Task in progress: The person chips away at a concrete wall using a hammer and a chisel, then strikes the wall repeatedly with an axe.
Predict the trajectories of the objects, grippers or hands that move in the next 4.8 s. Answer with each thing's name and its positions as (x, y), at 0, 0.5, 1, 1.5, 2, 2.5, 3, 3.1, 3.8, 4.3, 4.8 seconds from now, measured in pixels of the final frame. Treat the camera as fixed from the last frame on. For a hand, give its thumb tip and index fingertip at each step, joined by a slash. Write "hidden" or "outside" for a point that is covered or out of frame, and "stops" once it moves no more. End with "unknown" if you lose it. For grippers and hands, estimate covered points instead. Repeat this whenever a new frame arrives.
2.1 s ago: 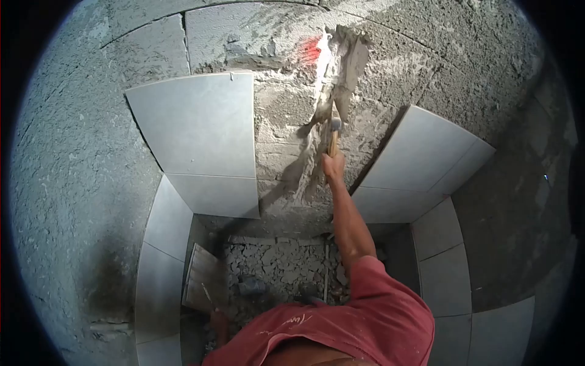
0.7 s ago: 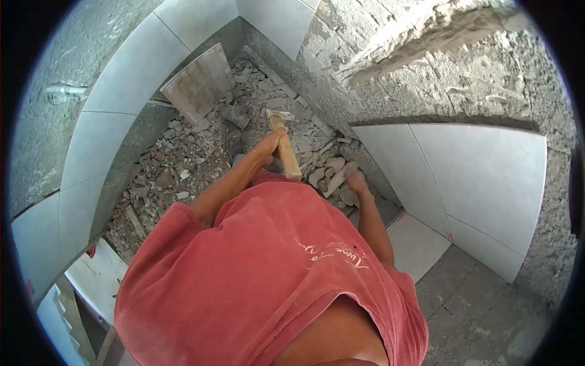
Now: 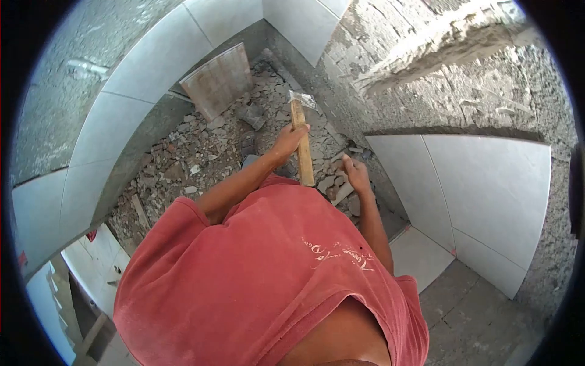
wooden-handled hatchet: (301, 135) (263, 144) (271, 118) (283, 138) (295, 150) (381, 167) (367, 146) (343, 146) (332, 112) (328, 111) (338, 119)
thin metal chisel: hidden hidden hidden (295, 133) (302, 135) (231, 139) (228, 146) (228, 148) (226, 155) stops
left hand: (307, 127)/(304, 132) (268, 134)/(268, 136) (276, 119)/(278, 122) (281, 152)/(280, 151) (278, 162)/(283, 150) (215, 150)/(218, 150) (211, 154)/(216, 154) (211, 154)/(217, 154) (207, 161)/(215, 161) stops
right hand: (345, 157)/(343, 166) (314, 162)/(313, 164) (275, 118)/(275, 124) (262, 175)/(276, 170) (278, 166)/(285, 171) (367, 109)/(369, 108) (342, 104)/(343, 106) (337, 98)/(341, 100) (309, 117)/(310, 121) (306, 112)/(303, 116) (319, 122)/(319, 129)

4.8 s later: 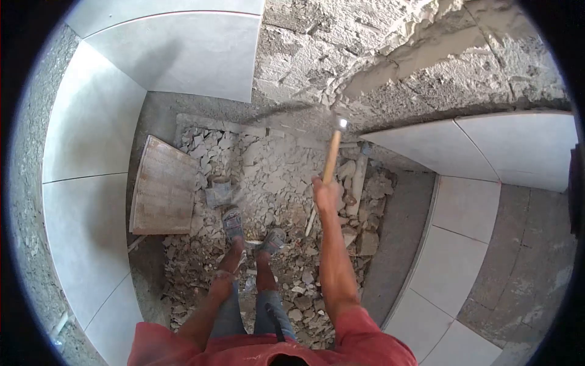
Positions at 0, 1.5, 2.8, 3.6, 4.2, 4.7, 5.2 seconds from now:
wooden-handled hatchet: (334, 153) (352, 155) (310, 142) (380, 226) (318, 147) stops
right hand: (317, 175)/(321, 179) (324, 174)/(325, 177) (292, 163)/(295, 166) (327, 160)/(329, 160) (306, 169)/(309, 170) (311, 171)/(314, 175) (304, 169)/(306, 172)

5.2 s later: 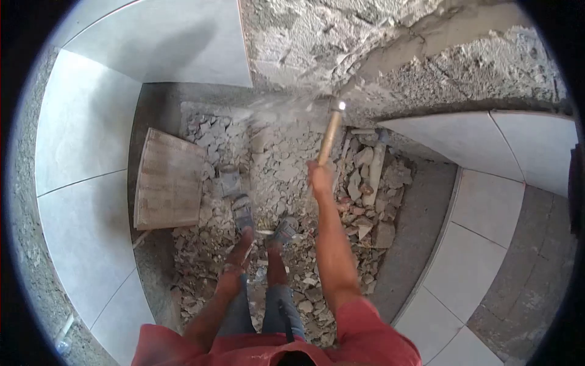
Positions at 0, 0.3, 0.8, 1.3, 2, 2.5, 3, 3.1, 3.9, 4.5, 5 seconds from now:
wooden-handled hatchet: (330, 135) (397, 228) (391, 221) (381, 210) (330, 135) (328, 140) (328, 139) (385, 170) (318, 135) (332, 145) (332, 156)
right hand: (314, 160)/(316, 164) (340, 154)/(350, 150) (326, 151)/(332, 151) (327, 150)/(328, 149) (303, 164)/(305, 165) (299, 166)/(302, 167) (298, 162)/(301, 165) (317, 161)/(320, 161) (303, 158)/(303, 163) (306, 167)/(307, 172) (311, 181)/(314, 182)

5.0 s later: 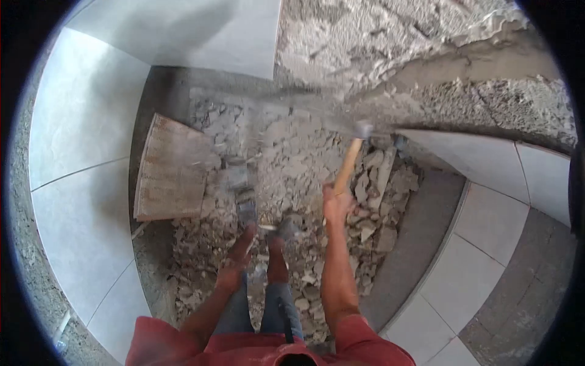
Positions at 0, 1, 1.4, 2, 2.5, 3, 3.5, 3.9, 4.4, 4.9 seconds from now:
wooden-handled hatchet: (350, 161) (380, 160) (348, 141) (370, 166) (387, 163) (396, 165) (395, 177) (351, 144) (330, 152) (332, 154)
right hand: (327, 185)/(329, 186) (342, 177)/(345, 181) (327, 171)/(331, 173) (334, 173)/(340, 175) (340, 172)/(343, 172) (346, 170)/(348, 170) (340, 171)/(342, 175) (319, 165)/(320, 169) (307, 175)/(308, 178) (302, 177)/(303, 178)

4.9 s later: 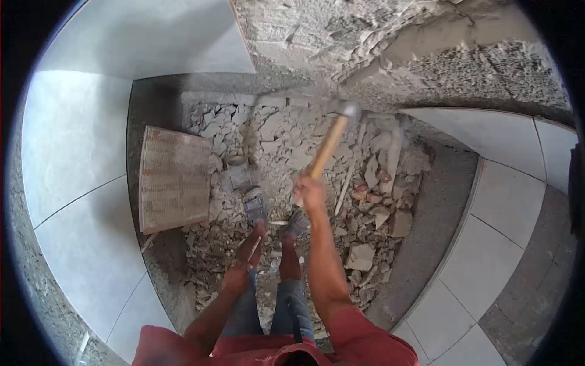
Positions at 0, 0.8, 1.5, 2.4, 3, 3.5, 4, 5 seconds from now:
wooden-handled hatchet: (330, 145) (347, 146) (332, 156) (380, 226) (427, 160) (400, 159) (416, 152) (467, 96)
thin metal chisel: (253, 250) (253, 249) (254, 247) (198, 261) (266, 313) (305, 317) (298, 337) (302, 319)
left hand: (247, 273)/(249, 267) (247, 274)/(249, 268) (247, 269)/(249, 262) (213, 281)/(209, 276) (282, 321)/(287, 317) (319, 317)/(321, 313) (314, 338)/(323, 338) (318, 322)/(323, 320)
right hand: (300, 173)/(302, 174) (313, 151)/(315, 151) (305, 184)/(306, 181) (397, 250)/(403, 236) (451, 187)/(448, 167) (444, 155)/(426, 141) (462, 153)/(443, 134) (507, 103)/(490, 71)

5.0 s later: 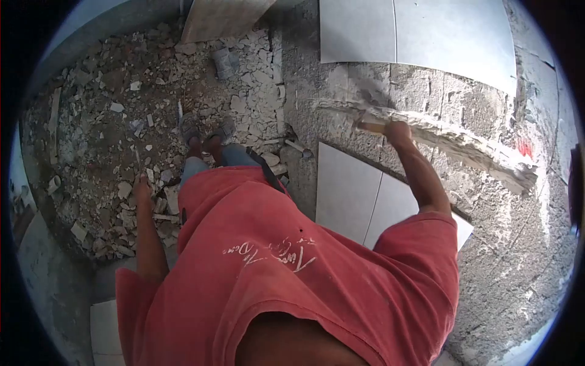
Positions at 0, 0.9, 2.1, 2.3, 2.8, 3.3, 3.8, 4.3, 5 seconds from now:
wooden-handled hatchet: (373, 127) (326, 143) (329, 131) (282, 162) (267, 147) (268, 150) (280, 138) (283, 138) (326, 129)
thin metal chisel: (138, 158) (132, 179) (185, 218) (187, 216) (180, 214) (179, 215) (175, 213) (177, 211) (175, 207)
left hand: (143, 176)/(146, 180) (139, 194)/(145, 201) (188, 222)/(194, 225) (193, 222)/(198, 225) (185, 220)/(191, 223) (186, 222)/(191, 225) (180, 217)/(186, 221) (183, 220)/(190, 223) (179, 213)/(187, 219)
right hand: (382, 137)/(384, 131) (355, 150)/(347, 140) (348, 141)/(346, 136) (325, 151)/(317, 141) (311, 146)/(304, 135) (314, 148)/(304, 139) (319, 141)/(312, 131) (324, 145)/(318, 134) (356, 139)/(352, 131)

